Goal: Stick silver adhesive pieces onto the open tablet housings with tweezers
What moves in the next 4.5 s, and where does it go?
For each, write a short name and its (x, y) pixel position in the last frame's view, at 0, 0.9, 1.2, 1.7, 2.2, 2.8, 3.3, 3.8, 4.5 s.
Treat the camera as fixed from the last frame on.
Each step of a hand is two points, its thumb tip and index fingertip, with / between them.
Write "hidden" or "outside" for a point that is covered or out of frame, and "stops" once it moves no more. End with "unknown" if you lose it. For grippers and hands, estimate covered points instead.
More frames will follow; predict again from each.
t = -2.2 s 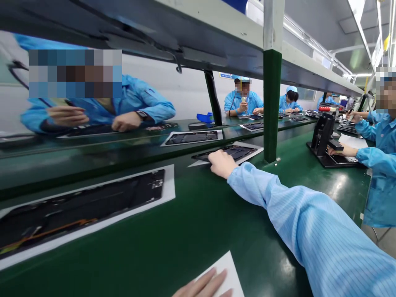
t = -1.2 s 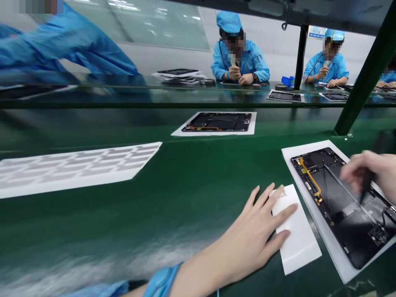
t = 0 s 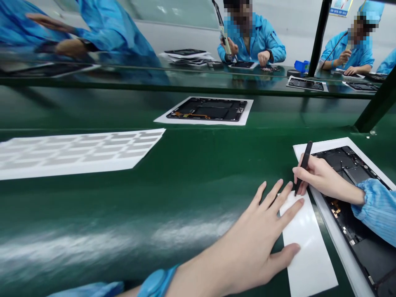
black tweezers: (303, 168) outside outside outside outside outside outside outside outside
T-shaped silver adhesive piece: hidden (369, 264) (373, 267) (371, 276) (369, 275) (372, 276) stops
left hand: (295, 248)/(305, 202) (333, 284)/(333, 265) outside/(361, 292) outside/(363, 294) (347, 296)/(355, 296) outside/(365, 289) unknown
right hand: (290, 171)/(297, 175) outside outside (395, 265)/outside outside outside (390, 262)/outside outside (390, 263)/outside

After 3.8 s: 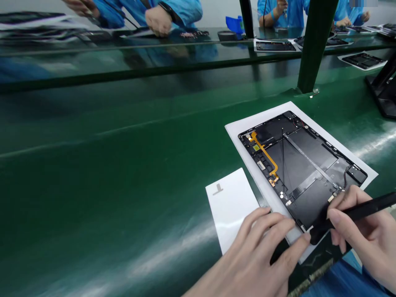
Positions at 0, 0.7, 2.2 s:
black tweezers: (356, 212) (352, 213) (352, 200)
left hand: (283, 256)/(309, 238) (282, 245)/(305, 229) (284, 254)/(306, 236)
right hand: (328, 209)/(332, 229) (324, 211)/(333, 238) (332, 206)/(332, 215)

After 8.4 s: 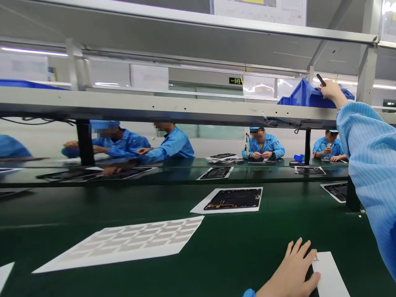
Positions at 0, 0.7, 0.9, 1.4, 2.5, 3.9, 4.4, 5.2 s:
open black tablet housing on white liner: (339, 192) (339, 192) (339, 192) (339, 192) (339, 192) (318, 191) (332, 224) (361, 280)
black tweezers: (322, 81) (347, 64) (340, 97) (318, 195) (316, 187) hidden (376, 232) (316, 248)
sheet full of silver adhesive pieces: hidden (329, 80) (326, 119) (295, 197) (308, 196) (289, 295) outside outside
left hand: (321, 281)/(321, 252) (326, 280)/(323, 255) (318, 232)/(318, 221) (294, 183)/(295, 184) (306, 188)/(303, 188) (304, 262)/(313, 250) outside outside
right hand: (316, 84)/(318, 85) (340, 71)/(340, 71) (345, 140)/(331, 141) (308, 199)/(302, 195) (308, 187)/(308, 192) (299, 197)/(301, 194) (369, 239)/(367, 240) (304, 248)/(311, 259)

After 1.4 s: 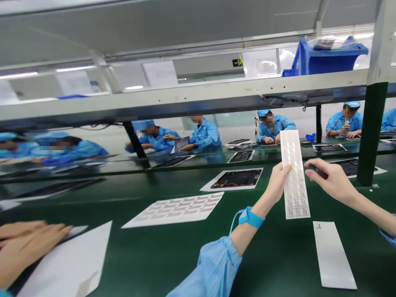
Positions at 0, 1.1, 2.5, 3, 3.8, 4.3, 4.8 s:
open black tablet housing on white liner: (350, 167) (350, 167) (326, 168) (336, 198) (360, 248) stops
black tweezers: (318, 172) (317, 164) hidden (383, 207) (317, 219) (319, 218) (322, 212)
sheet full of silver adhesive pieces: (295, 174) (305, 172) (291, 254) (280, 254) stops
T-shaped silver adhesive piece: (318, 226) (318, 226) (318, 226) hidden hidden hidden (314, 240)
left hand: (295, 160)/(297, 162) (305, 164)/(303, 165) (306, 229)/(316, 220) outside/(340, 265) outside/(335, 278) outside/(336, 275) outside/(331, 268)
right hand: (306, 175)/(301, 171) (308, 164)/(308, 169) (307, 174)/(309, 171) (374, 213)/(371, 213) (304, 218)/(313, 228) (311, 222)/(318, 227) (310, 213)/(319, 220)

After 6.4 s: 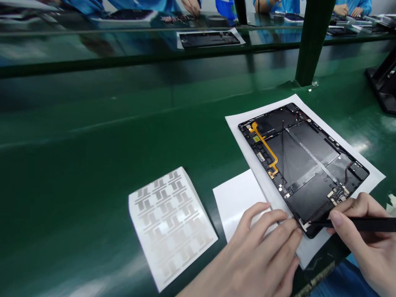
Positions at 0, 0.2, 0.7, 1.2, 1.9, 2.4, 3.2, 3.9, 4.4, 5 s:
black tweezers: (356, 224) (357, 227) (357, 224) (355, 225) (351, 217) (358, 215) (358, 211) (356, 212) (355, 209) (356, 212)
left hand: (299, 248)/(304, 242) (300, 249)/(304, 243) (301, 246)/(305, 239) (294, 246)/(306, 230) (297, 249)/(309, 230) (291, 252)/(306, 226) (278, 234)/(302, 224) (285, 233)/(304, 225) (286, 234)/(303, 225) (291, 239)/(305, 227)
right hand: (330, 212)/(338, 228) (332, 214)/(341, 231) (330, 212)/(338, 232) (329, 213)/(337, 235) (318, 212)/(326, 230) (326, 207)/(337, 237) (324, 206)/(332, 235) (323, 205)/(333, 234) (322, 204)/(334, 236) (322, 209)/(330, 236)

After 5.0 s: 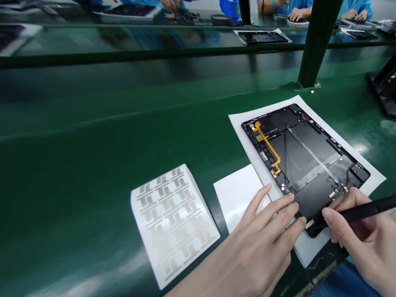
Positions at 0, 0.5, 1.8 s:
black tweezers: (358, 213) (362, 224) (363, 199)
left hand: (293, 238)/(307, 226) (290, 239)/(306, 228) (291, 246)/(304, 221)
right hand: (324, 209)/(332, 236) (326, 220)/(328, 237) (339, 204)/(337, 213)

